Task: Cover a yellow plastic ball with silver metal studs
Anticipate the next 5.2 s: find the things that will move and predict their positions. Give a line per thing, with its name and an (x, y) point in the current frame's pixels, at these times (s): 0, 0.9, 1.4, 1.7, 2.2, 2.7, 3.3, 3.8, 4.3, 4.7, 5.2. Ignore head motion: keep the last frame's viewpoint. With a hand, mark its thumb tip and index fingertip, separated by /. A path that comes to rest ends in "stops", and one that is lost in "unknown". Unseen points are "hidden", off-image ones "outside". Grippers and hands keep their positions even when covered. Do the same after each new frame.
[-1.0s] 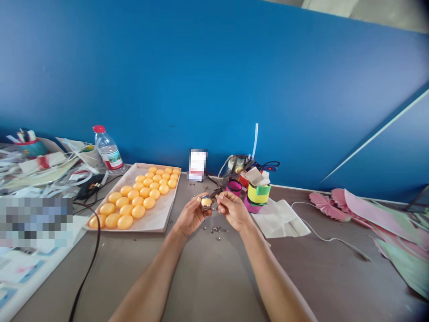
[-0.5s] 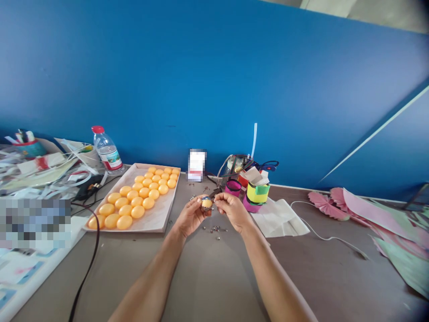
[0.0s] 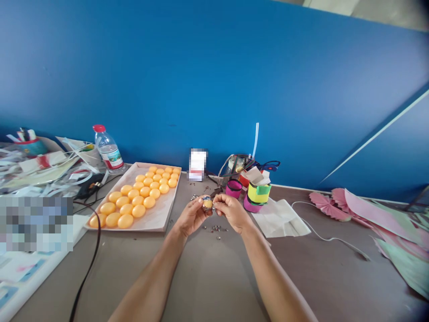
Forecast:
right hand: (214, 204)/(214, 204) (215, 207)/(218, 207) (218, 202)/(218, 202) (214, 224)/(213, 217) (216, 234)/(213, 225) (220, 222)/(216, 224) (217, 200)/(216, 200) (214, 202)/(216, 201) (215, 204)/(216, 203) (213, 205)/(217, 204) (217, 211)/(217, 208)

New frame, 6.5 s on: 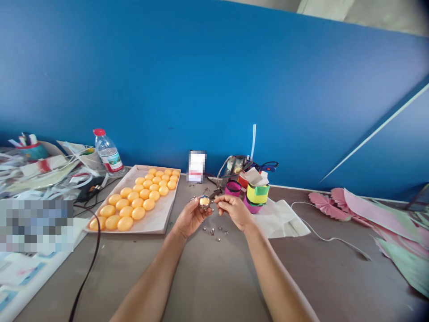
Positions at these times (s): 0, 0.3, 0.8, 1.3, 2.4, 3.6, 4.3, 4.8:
right hand: (219, 203)/(214, 202) (218, 202)/(217, 200) (216, 203)/(215, 202) (215, 205)/(214, 204) (214, 208)/(219, 208) (212, 214)/(213, 216) (213, 205)/(213, 205) (213, 206)/(216, 206)

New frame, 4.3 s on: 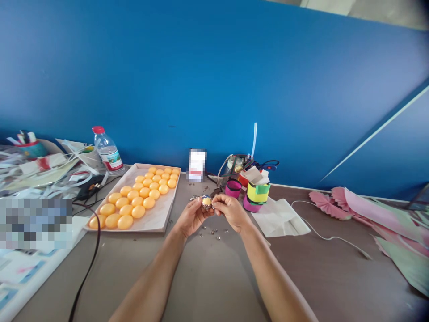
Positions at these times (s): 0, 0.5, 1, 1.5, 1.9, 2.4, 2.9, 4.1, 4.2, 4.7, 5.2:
yellow ball with silver studs: (206, 202) (207, 204) (205, 201) (199, 196) (200, 197) (205, 200) (206, 201) (208, 203) (207, 203) (202, 198) (203, 199)
left hand: (201, 198)/(209, 202) (204, 200)/(211, 201) (199, 197)/(205, 200) (193, 194)/(198, 195) (195, 194)/(200, 196) (200, 198)/(205, 195) (202, 199)/(207, 197) (205, 200)/(210, 201) (204, 199)/(208, 200) (196, 196)/(202, 198) (197, 196)/(203, 199)
right hand: (213, 204)/(213, 204) (213, 205)/(216, 204) (217, 204)/(217, 204) (207, 235)/(203, 234) (213, 218)/(209, 219) (217, 201)/(216, 199) (212, 203)/(212, 204) (214, 201)/(217, 203) (218, 198)/(217, 199) (207, 223)/(206, 224) (214, 216)/(208, 216)

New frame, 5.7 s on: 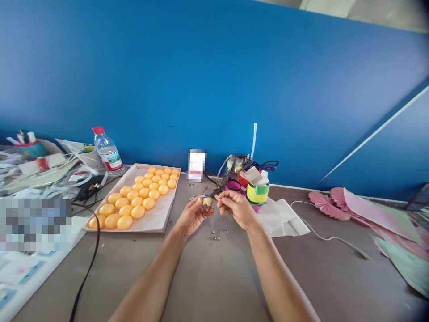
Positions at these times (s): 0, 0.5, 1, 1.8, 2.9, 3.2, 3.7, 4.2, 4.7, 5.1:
yellow ball with silver studs: (206, 202) (210, 204) (211, 206) (213, 210) (207, 204) (208, 205) (206, 203) (208, 205) (210, 207) (212, 209)
silver metal stud: (217, 198) (217, 198) (215, 203) (218, 207) hidden hidden hidden hidden hidden hidden
silver metal stud: hidden hidden hidden hidden hidden hidden (218, 197) (213, 200) (214, 203) (215, 207)
left hand: (202, 199)/(207, 199) (205, 202)/(210, 200) (207, 204)/(211, 201) (211, 207)/(215, 206) (202, 200)/(208, 199) (202, 201)/(208, 200) (201, 199)/(207, 198) (203, 202)/(209, 200) (205, 203)/(212, 202) (208, 206)/(212, 204)
right hand: (221, 199)/(220, 199) (222, 199)/(219, 198) (217, 206)/(215, 207) (218, 210)/(220, 210) (217, 211)/(213, 205) (217, 212)/(212, 211) (220, 198)/(223, 198) (215, 203)/(215, 203) (214, 204)/(216, 206) (215, 207)/(219, 206)

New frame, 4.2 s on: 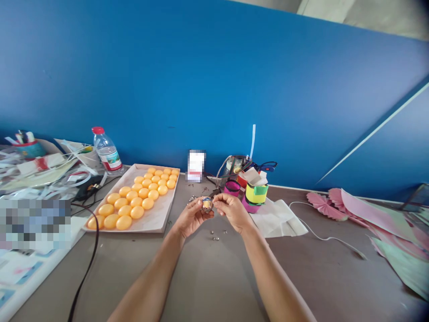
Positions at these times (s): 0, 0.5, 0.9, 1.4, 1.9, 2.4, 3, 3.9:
yellow ball with silver studs: (207, 205) (209, 207) (211, 209) (200, 198) (198, 199) (194, 199) (189, 199) (187, 198)
wooden-handled hammer: (237, 218) (237, 218) (237, 218) (237, 218) (233, 216) (230, 214) (209, 224) (211, 219)
left hand: (203, 202)/(209, 200) (204, 204)/(211, 202) (207, 206)/(212, 204) (195, 196)/(201, 194) (194, 195)/(199, 191) (190, 194)/(194, 189) (185, 193)/(191, 192) (183, 192)/(186, 191)
right hand: (214, 203)/(214, 203) (213, 205)/(215, 206) (214, 207)/(218, 206) (228, 201)/(228, 200) (223, 210)/(224, 206) (226, 197)/(222, 204) (213, 204)/(213, 214) (212, 206)/(211, 215)

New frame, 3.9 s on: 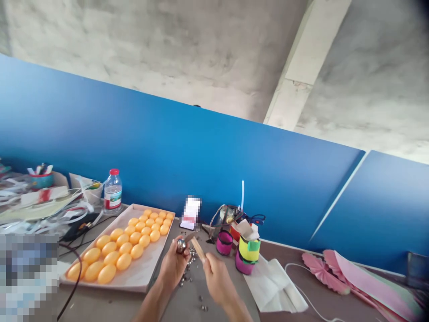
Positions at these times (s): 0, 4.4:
wooden-handled hammer: (206, 264) (205, 274)
left hand: (178, 238)/(181, 238) (180, 238)/(187, 250)
right hand: (205, 258)/(203, 269) (201, 277)/(199, 278)

